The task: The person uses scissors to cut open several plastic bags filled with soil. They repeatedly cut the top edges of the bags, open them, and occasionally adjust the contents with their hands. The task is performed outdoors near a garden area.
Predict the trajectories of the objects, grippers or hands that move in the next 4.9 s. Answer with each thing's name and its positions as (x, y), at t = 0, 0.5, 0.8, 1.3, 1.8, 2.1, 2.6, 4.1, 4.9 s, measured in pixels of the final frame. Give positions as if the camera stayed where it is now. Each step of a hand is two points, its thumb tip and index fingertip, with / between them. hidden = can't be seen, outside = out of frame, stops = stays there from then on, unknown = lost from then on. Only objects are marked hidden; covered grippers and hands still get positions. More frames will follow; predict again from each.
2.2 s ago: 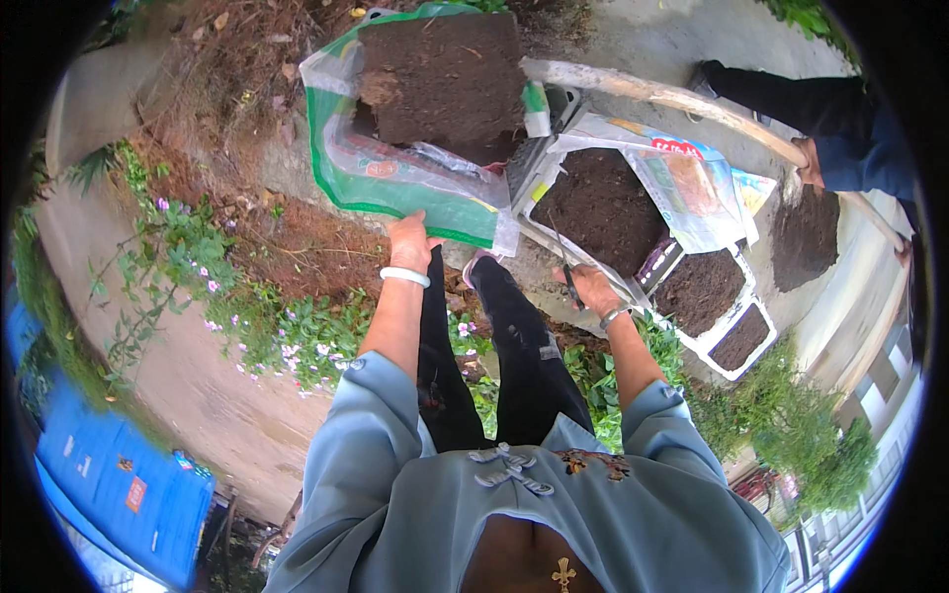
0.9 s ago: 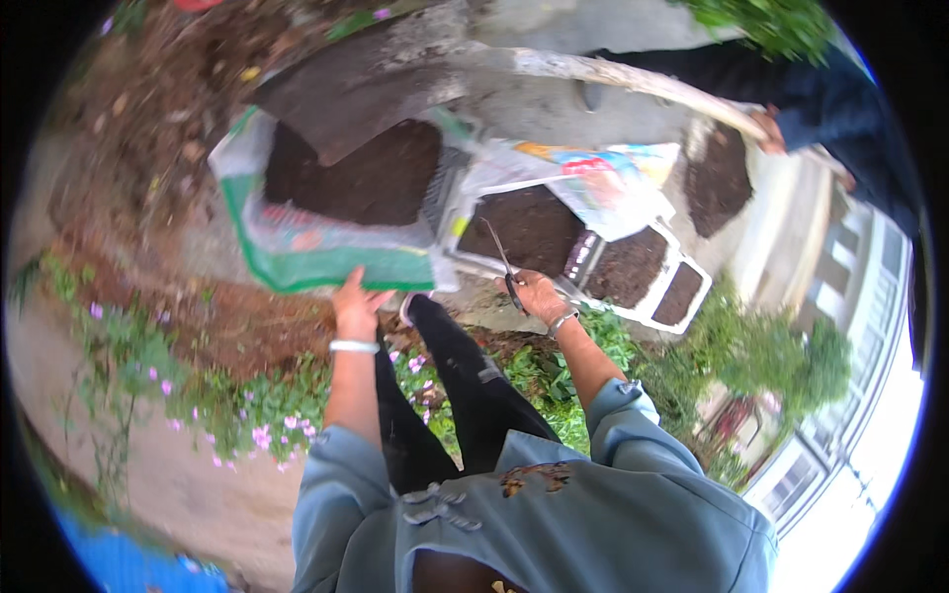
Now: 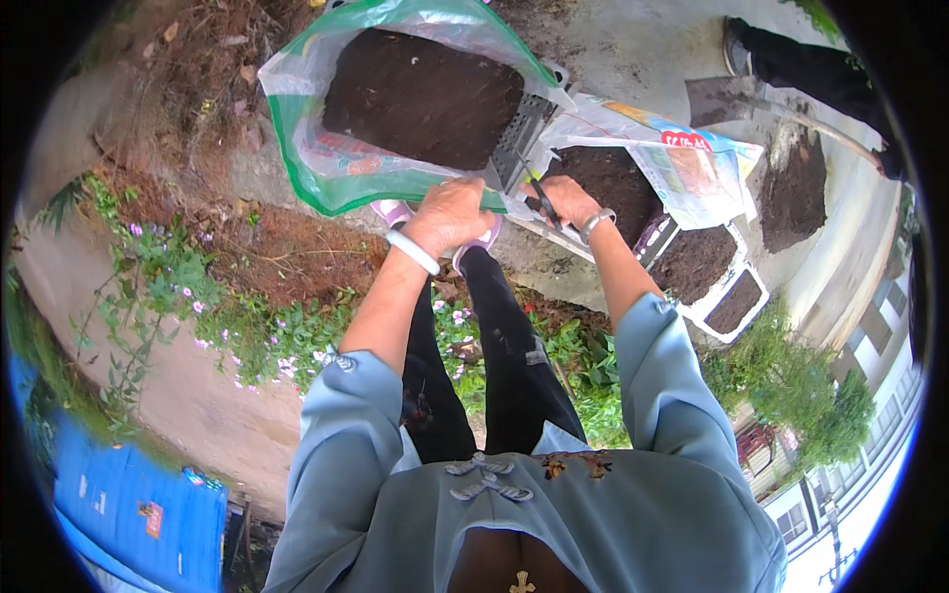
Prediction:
black-handled scissors: (540, 196) (514, 160) (508, 153) (478, 126) (498, 122) (489, 125) (490, 157) (472, 120) (525, 190)
green-edged woven plastic sack: (400, 141) (374, 133) stops
left hand: (486, 212)/(477, 184) (480, 272)/(482, 254) (450, 271)/(452, 261) (440, 274)/(442, 262) (438, 275)/(440, 266) (437, 278)/(438, 270) (436, 276)/(437, 275) (440, 275)/(441, 266) (411, 198)/(387, 156)
right hand: (520, 185)/(541, 210) (494, 152)/(508, 171) (496, 140)/(505, 158) (475, 102)/(470, 125) (486, 109)/(493, 130) (476, 106)/(478, 127) (487, 139)/(486, 155) (474, 110)/(467, 129) (516, 142)/(522, 156)

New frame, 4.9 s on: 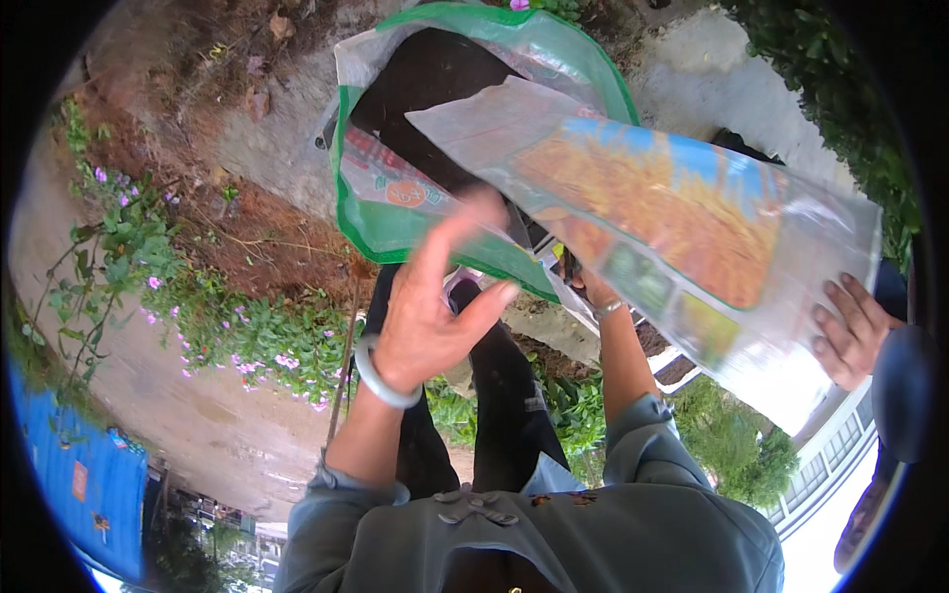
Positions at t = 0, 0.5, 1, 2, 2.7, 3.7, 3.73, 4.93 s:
black-handled scissors: (568, 267) (579, 301) (590, 336) (718, 405) (724, 533) (701, 574) (702, 584) outside
plastic sack piece with wheat print: (645, 237) (609, 229) (609, 233) hidden outside outside outside hidden
left hand: (515, 296)/(501, 240) (568, 309)/(591, 238) (578, 309)/(603, 258) unknown
right hand: (578, 222)/(569, 228) (630, 300)/(621, 283) (624, 334)/(618, 316) (690, 465)/(717, 367) (699, 568)/(717, 497) (694, 592)/(681, 546) outside/(680, 556) outside/(661, 561)

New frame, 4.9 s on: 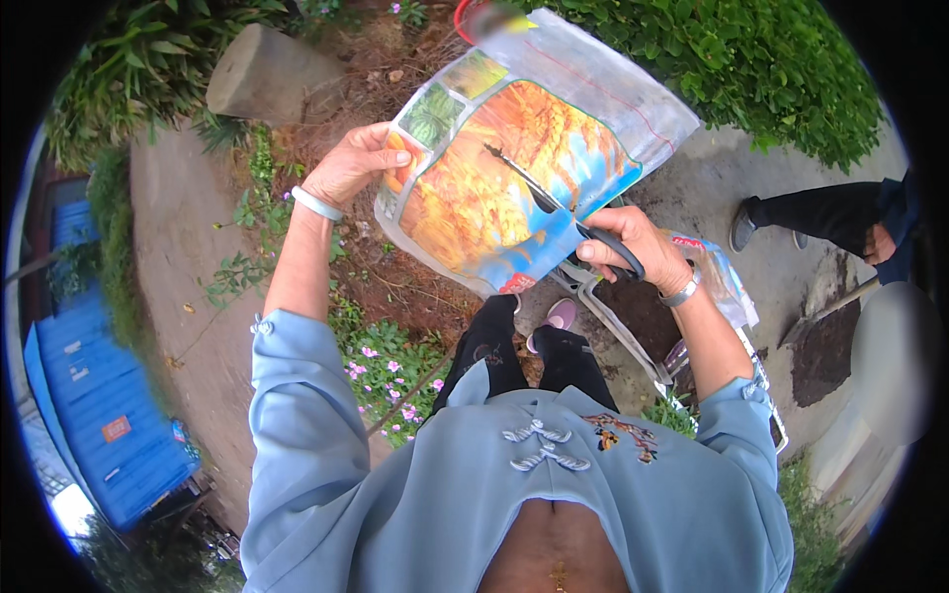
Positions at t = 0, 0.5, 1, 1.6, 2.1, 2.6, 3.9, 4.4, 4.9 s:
black-handled scissors: (560, 209) (560, 200) (549, 191) (543, 180) (541, 177) (556, 192) (557, 213) (632, 275) (612, 345)
plastic sack piece with wheat print: (512, 163) (513, 161) (503, 161) (485, 173) (490, 173) (513, 176) (549, 248) (570, 223) (597, 171)
left hand: (411, 158)/(420, 150) (430, 160)/(436, 155) (428, 159)/(439, 153) (443, 146)/(450, 143) (461, 137)/(459, 136) (478, 139)/(472, 140) (532, 201)/(537, 198) (550, 179)/(551, 180) (574, 158)/(577, 156)
right hand: (579, 252)/(571, 242) (579, 237)/(569, 234) (570, 230)/(560, 224) (555, 218)/(549, 210) (556, 215)/(542, 202) (550, 209)/(533, 189) (552, 230)/(543, 220) (621, 283)/(617, 270) (606, 342)/(603, 345)

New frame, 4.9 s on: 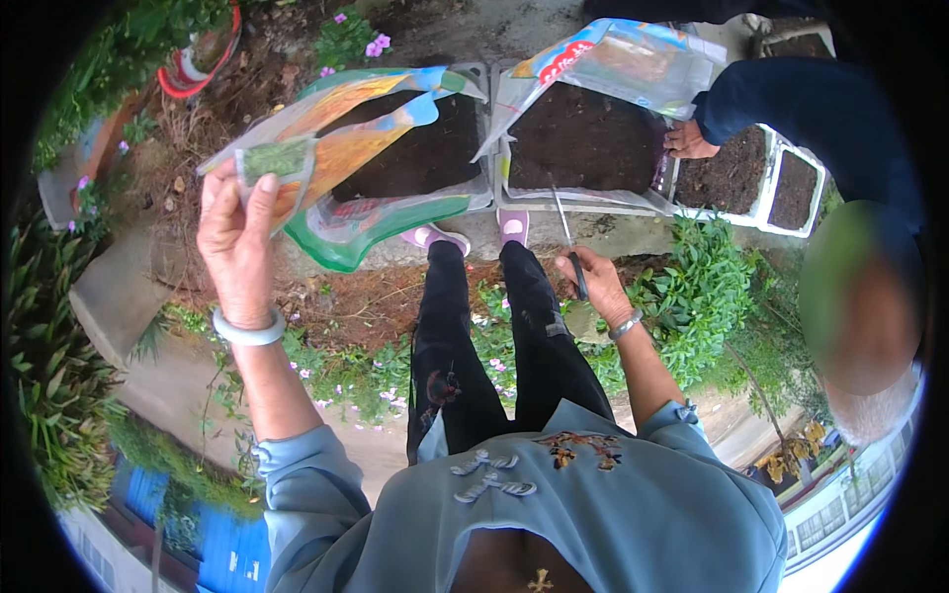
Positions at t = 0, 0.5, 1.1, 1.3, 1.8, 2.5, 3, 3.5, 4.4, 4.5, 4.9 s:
black-handled scissors: (572, 255) (557, 209) (554, 215) (554, 220) (522, 238) (468, 185) (482, 134) stops
plastic sack piece with wheat print: (319, 148) (303, 170) (365, 130) (426, 114) (472, 155) (490, 155) (488, 156) (493, 154) (502, 146) (499, 147) (496, 154)
left hand: (271, 183)/(273, 173) (306, 208)/(301, 208) (382, 175)/(383, 167) (450, 200)/(446, 193) (459, 210)/(454, 206) (480, 217)/(489, 196) (492, 214)/(494, 190) (502, 214)/(503, 199) (527, 155)/(519, 143) (527, 157)/(513, 145) (523, 156)/(497, 150)
right hand: (561, 262)/(563, 259) (549, 219)/(564, 220) (542, 217)/(550, 229) (541, 228)/(548, 236) (505, 265)/(516, 241) (457, 207)/(479, 190) (461, 135)/(479, 140) (471, 126)/(489, 136) (472, 134)/(495, 124) (474, 133)/(495, 124) (475, 135)/(491, 136)

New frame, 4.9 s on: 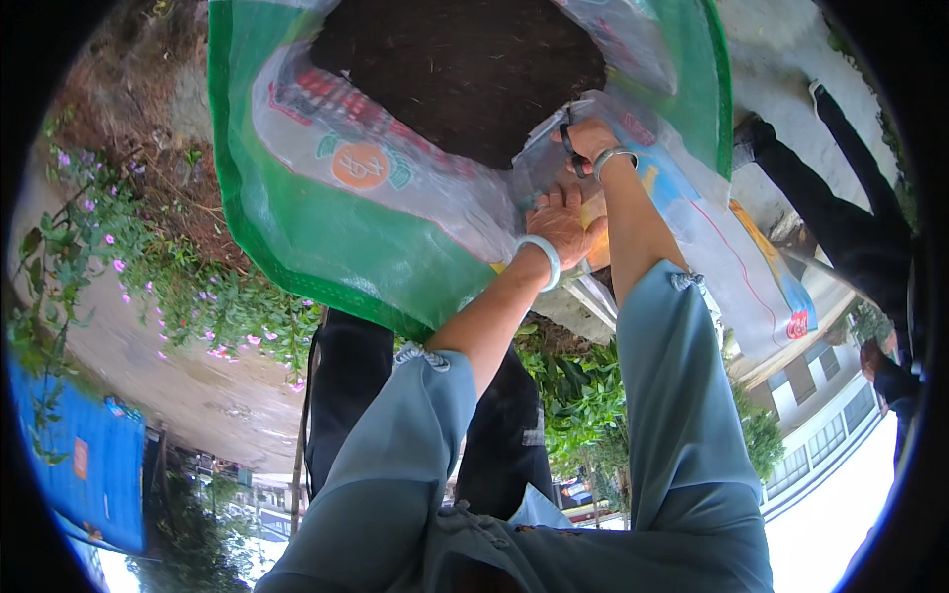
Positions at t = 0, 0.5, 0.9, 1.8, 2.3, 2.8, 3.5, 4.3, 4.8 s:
black-handled scissors: (568, 136) (596, 127) (596, 127) (573, 373) (567, 391) (562, 391) (548, 404) (543, 404) (551, 397)
plastic sack piece with wheat print: (564, 178) (576, 176) (572, 178) (562, 151) (573, 146) (585, 160) (578, 141) (582, 143) (589, 150)
left hand: (603, 223)/(573, 179) (608, 227)/(570, 187) (603, 219)/(568, 180) (560, 196)/(530, 183) (557, 197)/(542, 200) (577, 202)/(552, 218) (583, 205)/(549, 203) stops
right hand: (558, 133)/(569, 149) (575, 107)/(583, 120) (584, 97)/(584, 115) (560, 376)/(565, 372) (557, 392)/(557, 388) (549, 404)/(548, 395) (542, 409)/(539, 404) (536, 407)/(530, 406) (541, 403)/(536, 399)

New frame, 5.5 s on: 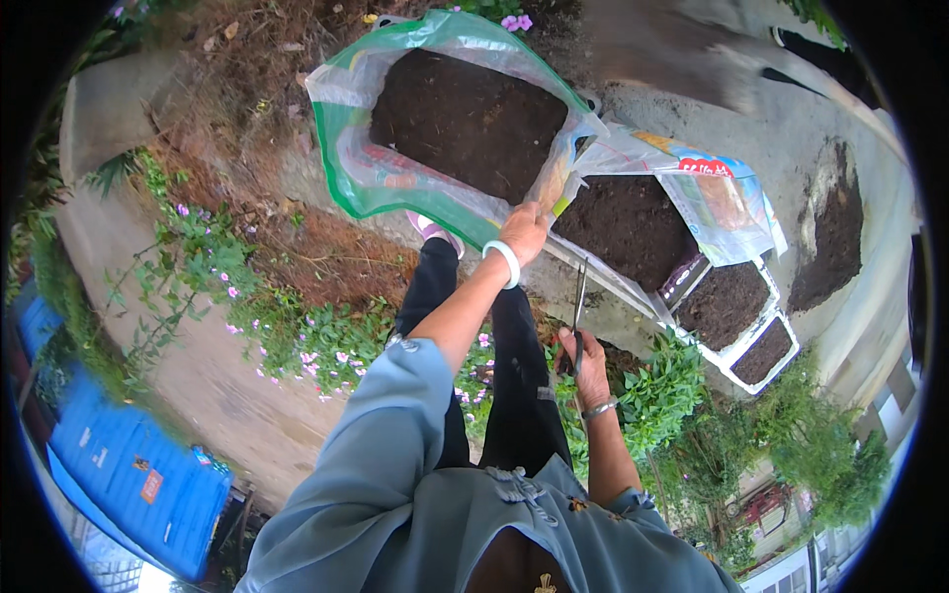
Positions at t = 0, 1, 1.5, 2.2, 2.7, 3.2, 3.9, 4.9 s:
black-handled scissors: (577, 326) (556, 314) (557, 318) (569, 319) (598, 352) (594, 380) (598, 370) (640, 362)
plastic sack piece with wheat print: (558, 170) (545, 185) (545, 185) (545, 185) (545, 185) hidden hidden hidden
left hand: (542, 215)/(535, 208) (521, 141)/(526, 139) (528, 149)/(531, 141) (340, 198)/(344, 188) (315, 359)/(321, 355) (312, 368)/(315, 364) (302, 317)/(305, 322) (366, 387)/(363, 385)
right hand: (562, 333)/(562, 338) (542, 321)/(543, 318) (544, 322)/(544, 321) (554, 324)/(553, 324) (584, 353)/(581, 357) (585, 379)/(583, 381) (587, 373)/(585, 382) (636, 361)/(631, 374)

